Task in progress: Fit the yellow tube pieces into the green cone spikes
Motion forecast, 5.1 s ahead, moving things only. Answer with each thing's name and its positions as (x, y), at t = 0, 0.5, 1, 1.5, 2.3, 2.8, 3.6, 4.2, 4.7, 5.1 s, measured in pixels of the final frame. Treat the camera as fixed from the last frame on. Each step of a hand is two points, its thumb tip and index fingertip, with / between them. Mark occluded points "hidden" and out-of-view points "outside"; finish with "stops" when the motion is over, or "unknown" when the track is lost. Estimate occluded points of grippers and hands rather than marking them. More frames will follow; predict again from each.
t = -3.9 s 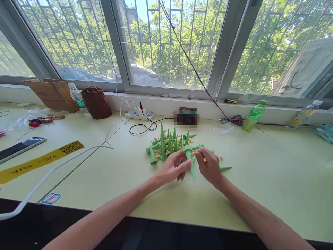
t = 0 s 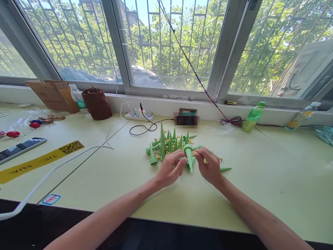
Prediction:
left hand: (186, 159)/(189, 165) (192, 165)/(190, 163) (191, 168)/(191, 162) (181, 153)/(185, 169) (184, 155)/(188, 171) (191, 165)/(196, 152) (186, 156)/(187, 164) (191, 164)/(189, 152) (188, 160)/(185, 160) (187, 155)/(188, 167)
right hand: (197, 153)/(194, 157) (196, 154)/(193, 159) (198, 154)/(202, 166) (198, 155)/(197, 162) (195, 158)/(195, 166) (196, 156)/(201, 167) (199, 155)/(196, 161) (195, 155)/(200, 165) (201, 154)/(201, 164) (196, 158)/(193, 163)

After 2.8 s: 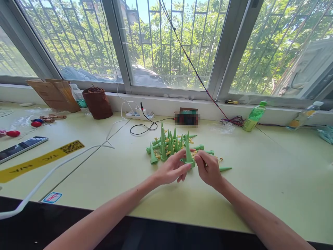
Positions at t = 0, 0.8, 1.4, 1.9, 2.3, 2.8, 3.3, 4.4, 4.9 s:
left hand: (191, 164)/(196, 152) (187, 155)/(188, 163) (192, 164)/(189, 152) (189, 159)/(186, 159) (187, 155)/(188, 166) (189, 159)/(190, 165) (193, 170)/(193, 158) (193, 162)/(189, 166) (192, 164)/(188, 161)
right hand: (197, 155)/(202, 167) (199, 154)/(196, 160) (195, 154)/(200, 165) (202, 154)/(201, 163) (196, 157)/(193, 163) (197, 155)/(197, 164) (198, 153)/(204, 166) (196, 154)/(194, 160) (195, 154)/(200, 166)

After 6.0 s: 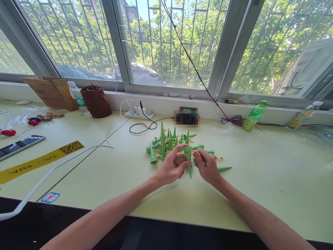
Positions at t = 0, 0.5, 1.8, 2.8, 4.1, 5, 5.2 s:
left hand: (192, 162)/(190, 148) (191, 159)/(191, 146) (191, 161)/(191, 146) (190, 161)/(190, 147) (191, 159)/(191, 143) (183, 146)/(188, 148) (177, 143)/(188, 150)

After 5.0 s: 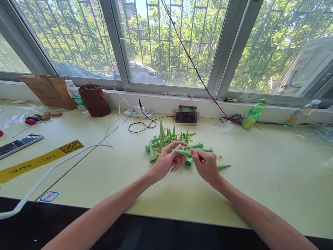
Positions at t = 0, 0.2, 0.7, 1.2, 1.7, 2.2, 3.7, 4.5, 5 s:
yellow tube valve piece: hidden hidden hidden (189, 160) (189, 162) (189, 162) (188, 162) (192, 154) (194, 149)
left hand: (181, 145)/(187, 147) (175, 142)/(187, 149) (174, 143)/(187, 152) (178, 144)/(185, 153) (179, 145)/(184, 155) (180, 145)/(184, 156) (179, 144)/(183, 155) (178, 150)/(187, 148) (185, 151)/(178, 166)
right hand: (192, 151)/(201, 164) (193, 150)/(201, 163) (193, 150)/(201, 164) (186, 160)/(196, 167) (186, 161)/(197, 169) (186, 161)/(197, 169) (184, 163)/(196, 169) (194, 150)/(196, 158) (197, 148)/(197, 153)

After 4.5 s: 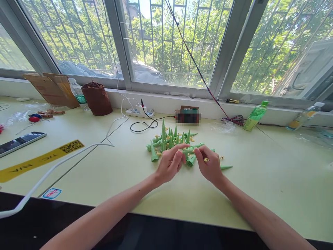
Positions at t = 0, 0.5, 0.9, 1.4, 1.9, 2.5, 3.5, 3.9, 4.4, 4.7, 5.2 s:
green cone spike: (189, 150) (192, 152) (191, 155) (190, 160) (190, 161) (193, 160) (193, 168) (192, 168) (191, 166) stops
yellow tube valve piece: (194, 154) (196, 150) (196, 150) (193, 159) (193, 160) hidden (198, 168) (197, 170) (196, 168) (194, 166) (194, 166)
left hand: (181, 150)/(189, 148) (187, 151)/(180, 166) (186, 150)/(184, 147) (187, 152)/(186, 149) (187, 152)/(185, 151) (185, 151)/(186, 149) (191, 178)/(189, 174) (190, 178)/(183, 176) (189, 176)/(184, 176) stops
right hand: (196, 150)/(198, 158) (199, 148)/(199, 154) (199, 150)/(199, 155) (195, 153)/(194, 156) (195, 153)/(194, 159) (197, 150)/(197, 159) (199, 146)/(197, 148) (195, 150)/(192, 152) (194, 150)/(194, 152) (196, 146)/(194, 148) (196, 145)/(194, 146)

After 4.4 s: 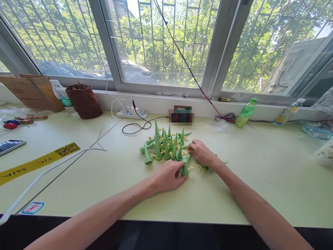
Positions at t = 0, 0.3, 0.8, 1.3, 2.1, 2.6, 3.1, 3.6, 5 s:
green cone spike: (186, 167) (185, 165) (185, 165) (182, 159) (178, 153) (178, 154) stops
yellow tube valve piece: (191, 168) (189, 166) (189, 166) (186, 157) (184, 153) stops
small yellow tube piece: hidden (188, 146) (188, 145) (188, 145) (189, 147) (186, 150) stops
left hand: (184, 177)/(179, 177) (184, 174)/(179, 175) (185, 176)/(178, 174) (186, 166)/(177, 168) (184, 161)/(179, 161) (183, 161)/(180, 159) (183, 162)/(181, 161) (183, 163)/(175, 166) (183, 163)/(174, 166)

